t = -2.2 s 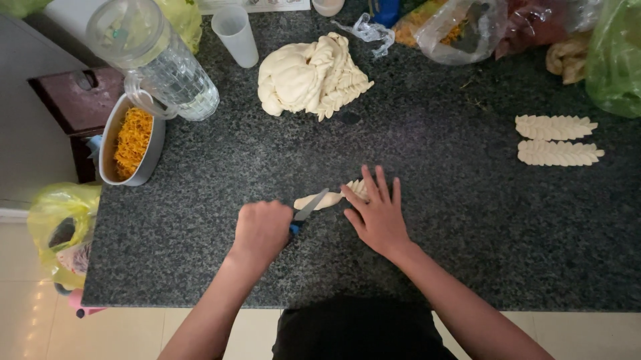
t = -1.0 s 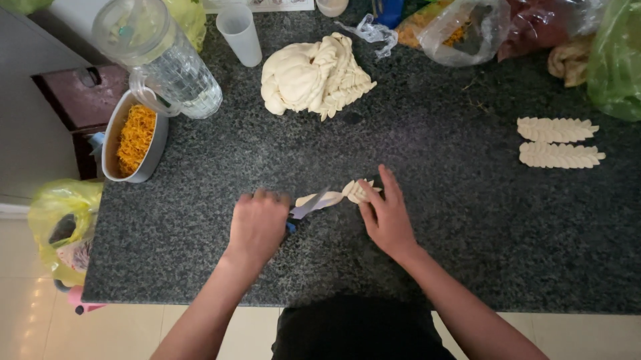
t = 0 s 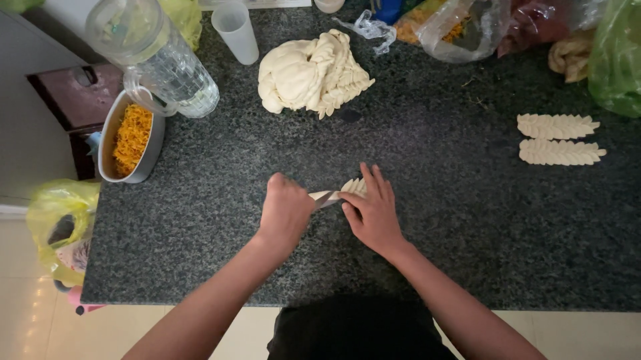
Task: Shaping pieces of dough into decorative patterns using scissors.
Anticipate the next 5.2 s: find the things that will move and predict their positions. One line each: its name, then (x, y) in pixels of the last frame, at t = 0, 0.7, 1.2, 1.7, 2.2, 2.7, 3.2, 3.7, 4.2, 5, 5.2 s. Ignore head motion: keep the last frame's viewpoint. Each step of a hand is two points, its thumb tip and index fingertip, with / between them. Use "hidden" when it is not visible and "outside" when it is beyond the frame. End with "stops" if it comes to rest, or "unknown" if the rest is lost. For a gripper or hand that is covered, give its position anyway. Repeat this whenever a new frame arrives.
blue-handled scissors: (316, 205) (316, 214) (318, 216) (321, 217) (300, 214) (309, 209) (316, 211) (298, 214) (289, 213) stops
left hand: (295, 203)/(288, 211) (290, 216)/(294, 225) (294, 215)/(294, 226) (295, 216)/(296, 227) (282, 206)/(280, 203) (292, 201)/(283, 203) (295, 212)/(295, 221) (269, 215)/(276, 225) (262, 214)/(265, 222) (261, 221)/(264, 223) (260, 221)/(263, 223)
right hand: (346, 201)/(339, 192) (345, 202)/(349, 198) (353, 200)/(357, 199) (356, 202)/(366, 198) (352, 199)/(343, 194) (345, 200)/(335, 194) (337, 203)/(336, 189) (339, 191)/(341, 185) (332, 203)/(327, 185) (339, 205)/(337, 183) (340, 206)/(339, 183)

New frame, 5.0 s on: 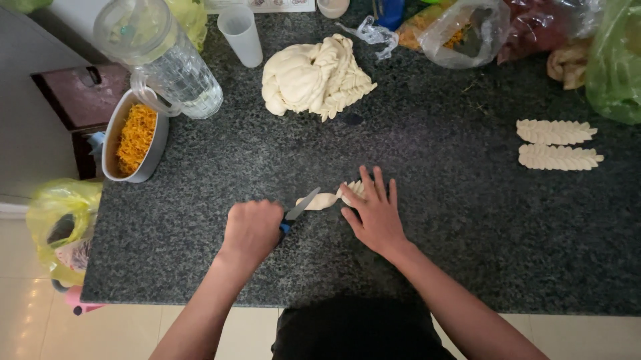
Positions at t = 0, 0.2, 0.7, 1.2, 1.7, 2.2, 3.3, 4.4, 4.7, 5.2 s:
blue-handled scissors: (292, 214) (291, 215) (294, 212) (307, 211) (311, 208) (316, 212) (315, 219) (303, 213) (303, 211) (309, 216)
left hand: (265, 221)/(268, 223) (264, 221)/(267, 222) (264, 218)/(267, 223) (296, 200)/(285, 197) (293, 202)/(290, 202) (294, 213)/(296, 223) (288, 220)/(295, 231) (285, 201)/(284, 202) (284, 203)/(283, 203) (285, 215)/(288, 226)
right hand: (343, 206)/(340, 185) (344, 207)/(343, 184) (347, 210)/(342, 188) (346, 202)/(337, 193) (345, 203)/(336, 195) (333, 211)/(327, 194) (348, 204)/(356, 202) (338, 203)/(331, 199) (337, 202)/(330, 199) (327, 209)/(329, 199)

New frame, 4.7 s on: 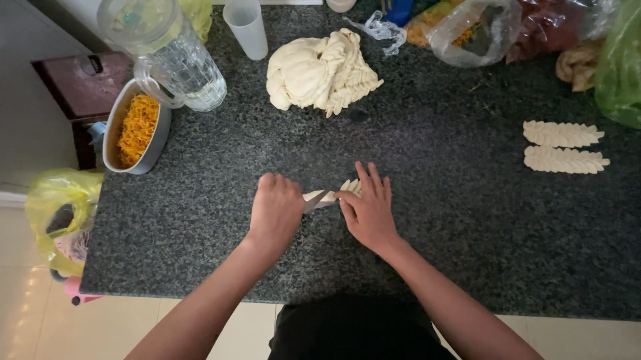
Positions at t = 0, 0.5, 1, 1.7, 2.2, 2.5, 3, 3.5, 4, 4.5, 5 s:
blue-handled scissors: (309, 206) (313, 211) (295, 213) (291, 216) (287, 217) (286, 214) (304, 208) (307, 206) (310, 208) (311, 216) (311, 218)
left hand: (289, 197)/(288, 197) (289, 209)/(292, 220) (268, 214)/(273, 225) (263, 221)/(267, 226) (259, 223)/(263, 228) (258, 215)/(264, 225) (288, 195)/(286, 196) (283, 202)/(285, 210) (284, 213)/(289, 225) stops
right hand: (343, 198)/(335, 194) (332, 205)/(334, 195) (342, 187)/(345, 174) (339, 201)/(337, 183) (339, 209)/(335, 189) (346, 202)/(341, 186) (342, 200)/(335, 195) (339, 199)/(332, 192) (331, 199)/(327, 193) (338, 207)/(346, 200) (343, 202)/(350, 199)

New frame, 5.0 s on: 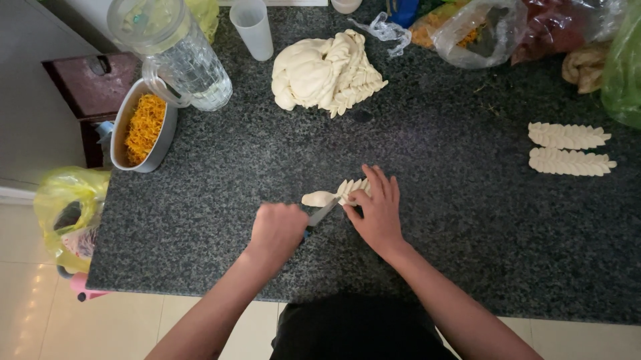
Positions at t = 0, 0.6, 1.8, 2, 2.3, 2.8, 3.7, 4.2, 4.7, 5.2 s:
blue-handled scissors: (314, 219) (303, 215) (307, 209) (312, 210) (302, 211) (290, 214) (290, 213) (299, 210) (302, 210) (304, 214)
left hand: (285, 218)/(292, 229) (275, 215)/(281, 225) (282, 205)/(285, 212) (289, 211)/(294, 221) (274, 215)/(282, 228) (262, 217)/(267, 225) (264, 209)/(272, 206) (284, 202)/(283, 196) (275, 204)/(279, 212) (276, 216)/(284, 227)
right hand: (345, 203)/(353, 200) (356, 202)/(364, 197) (338, 200)/(332, 197) (330, 208)/(332, 195) (334, 194)/(337, 189) (335, 202)/(330, 186) (342, 200)/(339, 180) (335, 201)/(329, 196) stops

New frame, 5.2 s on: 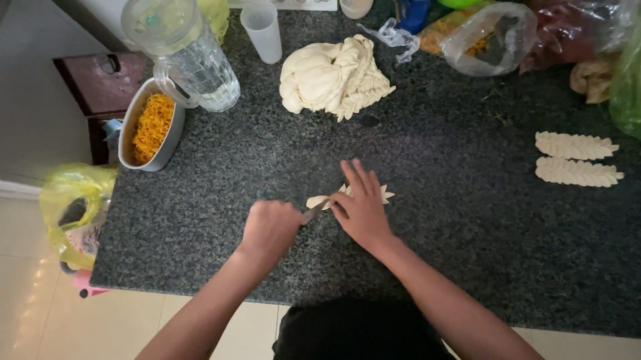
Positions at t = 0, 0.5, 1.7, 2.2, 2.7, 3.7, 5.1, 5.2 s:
blue-handled scissors: (306, 217) (307, 220) (290, 209) (297, 214) (302, 213) (289, 217) stops
left hand: (278, 218)/(285, 229) (279, 222)/(283, 232) (266, 204)/(273, 201) (279, 203)/(280, 201) (277, 210)/(281, 218) (260, 221)/(264, 228) (275, 206)/(271, 202) (279, 200)/(275, 202)
right hand: (333, 204)/(334, 198) (334, 207)/(343, 208) (348, 210)/(357, 196) (336, 203)/(331, 201) (336, 203)/(331, 200) (339, 193)/(338, 180) (329, 207)/(325, 200) (329, 207)/(325, 199)

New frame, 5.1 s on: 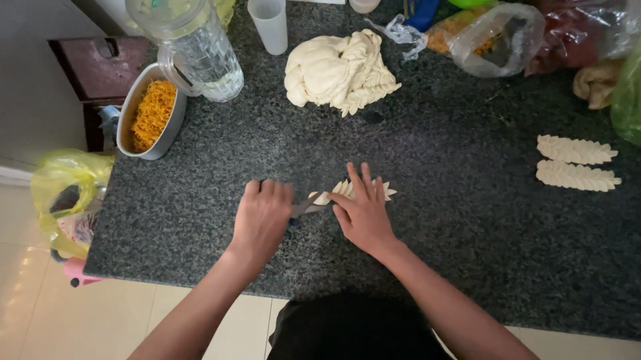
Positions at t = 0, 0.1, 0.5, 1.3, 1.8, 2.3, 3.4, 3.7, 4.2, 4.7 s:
blue-handled scissors: (297, 210) (298, 209) (305, 207) (307, 217) (308, 218) (303, 215) (298, 205) (298, 205) (294, 210) (284, 211)
left hand: (280, 199)/(277, 194) (285, 193)/(281, 194) (282, 202)/(286, 211) (279, 220)/(286, 232) (281, 218)/(287, 230) (273, 217)/(282, 228) (279, 196)/(279, 194) (273, 201)/(277, 209) (264, 214)/(270, 225) (260, 215)/(265, 218)
right hand: (335, 203)/(330, 195) (335, 203)/(330, 194) (335, 202)/(332, 193) (336, 205)/(343, 200) (339, 205)/(347, 205) (375, 189)/(379, 184) (333, 196)/(330, 195) (331, 200)/(330, 193) (329, 191)/(334, 187) (332, 196)/(328, 181)

